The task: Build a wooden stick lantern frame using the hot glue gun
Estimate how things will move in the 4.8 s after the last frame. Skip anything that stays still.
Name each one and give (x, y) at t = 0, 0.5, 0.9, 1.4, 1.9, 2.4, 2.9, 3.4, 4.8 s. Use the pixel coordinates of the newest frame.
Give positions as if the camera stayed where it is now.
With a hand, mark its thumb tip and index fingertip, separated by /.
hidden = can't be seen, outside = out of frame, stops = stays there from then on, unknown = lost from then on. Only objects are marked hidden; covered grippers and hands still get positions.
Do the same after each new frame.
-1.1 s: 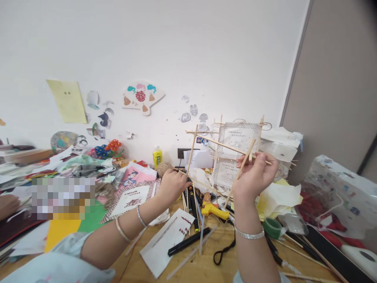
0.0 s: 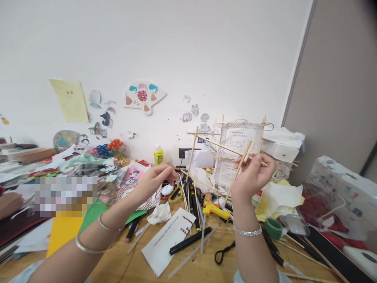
wooden stick lantern frame: (217, 162) (218, 162) (221, 159) (217, 163) (207, 168) (204, 167) (203, 168) (202, 167) (189, 163)
left hand: (173, 167)/(175, 179) (109, 126)/(125, 135) (150, 182)/(141, 187) (175, 170)/(175, 173) (173, 154)/(181, 165) (170, 155)/(179, 158) (168, 156)/(177, 158) (168, 156)/(173, 156) (153, 152)/(154, 143)
right hand: (259, 155)/(258, 159) (261, 156)/(259, 159) (271, 158)/(270, 161) (268, 154)/(265, 157) (250, 159)/(246, 161) (247, 158)/(244, 159) (242, 160)/(241, 160) (244, 162)/(242, 162) (227, 158)/(229, 156)

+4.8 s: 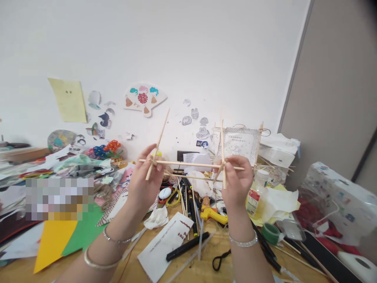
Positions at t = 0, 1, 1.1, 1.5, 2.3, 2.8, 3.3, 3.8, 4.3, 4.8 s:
wooden stick lantern frame: (190, 167) (180, 157) (180, 156) (185, 155) (181, 156) (182, 157) (185, 155) (186, 155) (190, 153) (191, 153)
left hand: (155, 155)/(156, 146) (137, 167)/(137, 157) (139, 165)/(137, 147) (144, 161)/(160, 166) (138, 162)/(155, 167) (140, 161)/(157, 166) (146, 158)/(156, 163) (147, 156)/(157, 163) (156, 160)/(162, 163) (158, 163)/(168, 163)
right hand: (227, 163)/(229, 161) (225, 167)/(226, 169) (226, 165)/(227, 168) (228, 164)/(229, 167) (226, 165)/(227, 167) (225, 162)/(228, 166) stops

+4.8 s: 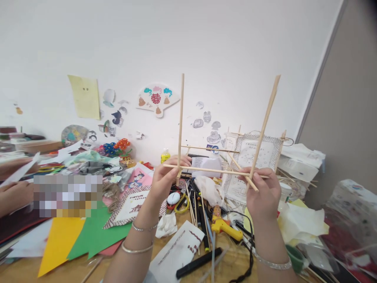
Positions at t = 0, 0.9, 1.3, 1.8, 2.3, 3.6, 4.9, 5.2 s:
wooden stick lantern frame: (213, 160) (214, 162) (217, 164) (215, 183) (207, 197) (197, 194) (187, 236) (187, 236)
left hand: (179, 170)/(188, 170) (179, 176)/(183, 172) (181, 169)/(186, 166) (177, 165)/(179, 167) (177, 159)/(176, 168) (168, 201)/(156, 217) (158, 246)/(149, 262) (155, 243)/(152, 255)
right hand: (253, 174)/(254, 177) (254, 178)/(257, 177) (260, 176)/(260, 175) (256, 171)/(256, 174) (243, 171)/(244, 177) (230, 214)/(237, 229) (216, 255)/(223, 276) (226, 257)/(226, 261)

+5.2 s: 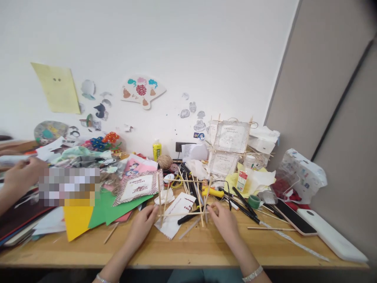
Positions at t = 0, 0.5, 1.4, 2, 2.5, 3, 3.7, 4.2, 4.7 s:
wooden stick lantern frame: (181, 200) (181, 198) (182, 199) (174, 197) (174, 199) stops
wooden stick: hidden hidden hidden hidden hidden hidden (183, 167) (213, 164) (180, 173)
left hand: (158, 207)/(156, 216) (156, 207)/(157, 206) (159, 209)/(158, 221) (150, 208)/(151, 220) (157, 211)/(160, 211) (156, 213)/(158, 217) (158, 212)/(162, 217) (145, 196)/(151, 192) (146, 182)/(153, 177)
right hand: (210, 207)/(210, 211) (254, 217)/(251, 220) (241, 201)/(240, 203) (193, 185)/(193, 187) (181, 179)/(183, 177) (180, 176)/(181, 174) (184, 149)/(185, 150) (224, 161)/(225, 160) (204, 173)/(204, 173)

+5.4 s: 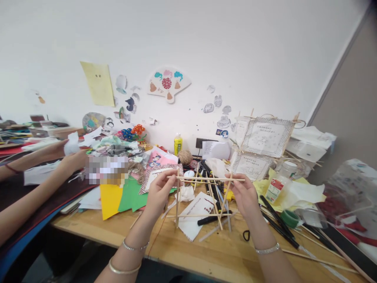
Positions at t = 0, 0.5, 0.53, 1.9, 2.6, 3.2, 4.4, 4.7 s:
wooden stick: (206, 178) (205, 180) (206, 180) (203, 181) (203, 181) (203, 181) (209, 188) (210, 189)
left hand: (177, 176)/(177, 172) (177, 176)/(177, 172) (176, 176)/(177, 173) (180, 179)/(179, 177) (180, 179)/(179, 177) (179, 179)/(178, 177) (184, 184)/(182, 183) (185, 185)/(183, 185)
right hand: (234, 180)/(235, 178) (233, 182)/(232, 177) (233, 182)/(232, 178) (233, 182)/(233, 180) (233, 182)/(232, 181) (237, 182)/(235, 181) (243, 191)/(241, 190) (243, 192)/(242, 192)

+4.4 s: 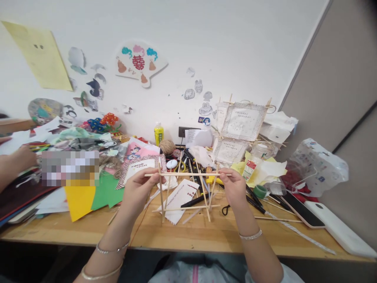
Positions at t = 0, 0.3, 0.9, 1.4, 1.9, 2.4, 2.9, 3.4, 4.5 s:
wooden stick: (188, 175) (189, 176) (193, 181) (200, 181) (235, 200) (250, 218) (206, 188) (193, 175) (195, 175)
left hand: (161, 173)/(160, 173) (162, 175)/(161, 174) (165, 193)/(165, 183) (167, 213)/(167, 217) (166, 215)/(167, 217) (166, 214)/(167, 217) (165, 206)/(167, 195) (164, 179)/(165, 175) (167, 178)/(167, 175)
right hand: (220, 174)/(219, 173) (221, 175)/(220, 175) (222, 177)/(221, 175) (233, 175)/(231, 177) (273, 198)/(267, 197) (286, 216)/(280, 217) (253, 183)/(246, 186) (229, 170)/(226, 172) (228, 170)/(225, 171)

